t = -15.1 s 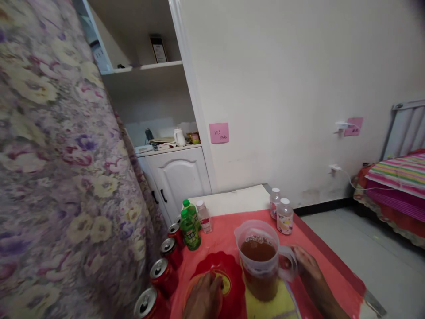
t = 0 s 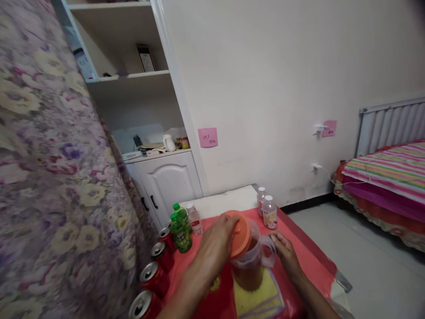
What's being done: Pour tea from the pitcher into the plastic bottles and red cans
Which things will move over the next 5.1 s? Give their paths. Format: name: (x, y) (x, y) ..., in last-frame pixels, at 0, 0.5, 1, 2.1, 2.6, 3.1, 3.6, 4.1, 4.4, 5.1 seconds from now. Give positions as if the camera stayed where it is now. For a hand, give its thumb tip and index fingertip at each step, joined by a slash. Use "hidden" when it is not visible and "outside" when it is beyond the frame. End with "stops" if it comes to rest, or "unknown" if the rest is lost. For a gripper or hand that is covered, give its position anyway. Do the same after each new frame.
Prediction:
orange pitcher lid: (236, 234) (244, 231) (241, 232) (240, 232) (240, 237) (242, 238) (239, 238) stops
left hand: (230, 232)/(239, 223) (241, 228)/(247, 221) (222, 224)/(228, 221) (220, 276)/(225, 257) (223, 259)/(222, 241) (226, 258)/(225, 241) (222, 250)/(222, 235) (219, 238)/(225, 232) stops
right hand: (271, 237)/(268, 239) (271, 236)/(269, 241) (275, 234)/(272, 234) (242, 228)/(242, 229) (242, 232)/(243, 234) (243, 235)/(243, 239) (239, 234)/(239, 232) (248, 239)/(247, 229) (246, 245)/(243, 239) (242, 243)/(239, 236)

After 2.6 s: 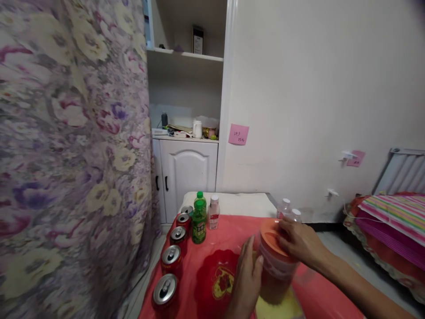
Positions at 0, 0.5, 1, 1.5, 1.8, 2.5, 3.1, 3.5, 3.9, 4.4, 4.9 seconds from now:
left hand: (258, 258)/(252, 240) (263, 258)/(256, 240) (258, 248)/(253, 233) (258, 235)/(261, 231) (258, 236)/(261, 230) (259, 235)/(261, 230) (261, 229)/(257, 222) (265, 234)/(258, 224) (267, 241)/(256, 229) (268, 242)/(256, 230) (265, 247)/(254, 233)
right hand: (281, 236)/(281, 239) (279, 239)/(278, 243) (279, 236)/(276, 234) (293, 244)/(288, 234) (284, 250)/(281, 244) (283, 247)/(278, 239) (311, 254)/(303, 259) (309, 245)/(301, 250) (307, 245)/(298, 246) (306, 246)/(298, 249) (309, 249)/(301, 258)

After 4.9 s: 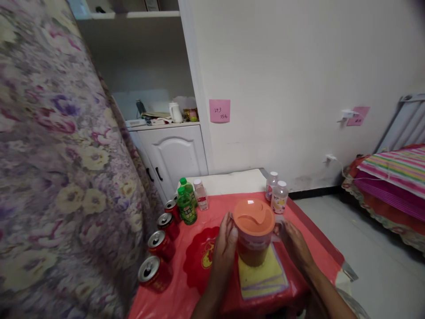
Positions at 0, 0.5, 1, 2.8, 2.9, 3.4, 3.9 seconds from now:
red drink can: (155, 275) (154, 282) (153, 281) (213, 241) stops
left hand: (233, 228)/(229, 214) (156, 307)/(149, 295) (158, 284)/(142, 273) (219, 252)/(211, 229) (218, 252)/(210, 230) (215, 252)/(208, 229) (214, 256)/(208, 230)
right hand: (283, 222)/(277, 230) (282, 231)/(275, 228) (281, 232)/(275, 228) (280, 220)/(271, 228) (280, 221)/(272, 230) (274, 219)/(278, 232) (278, 214)/(277, 226)

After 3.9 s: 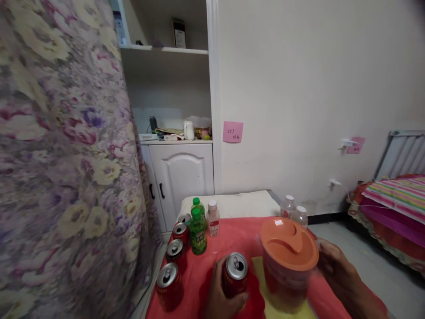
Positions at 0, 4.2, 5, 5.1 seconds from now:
orange pitcher lid: (289, 243) (262, 267) stops
clear plastic pitcher: (288, 276) (295, 288) stops
red drink can: (235, 275) (231, 284) stops
right hand: (320, 244)/(317, 258) (286, 245)/(310, 255) (284, 245)/(306, 253) (284, 245)/(306, 253)

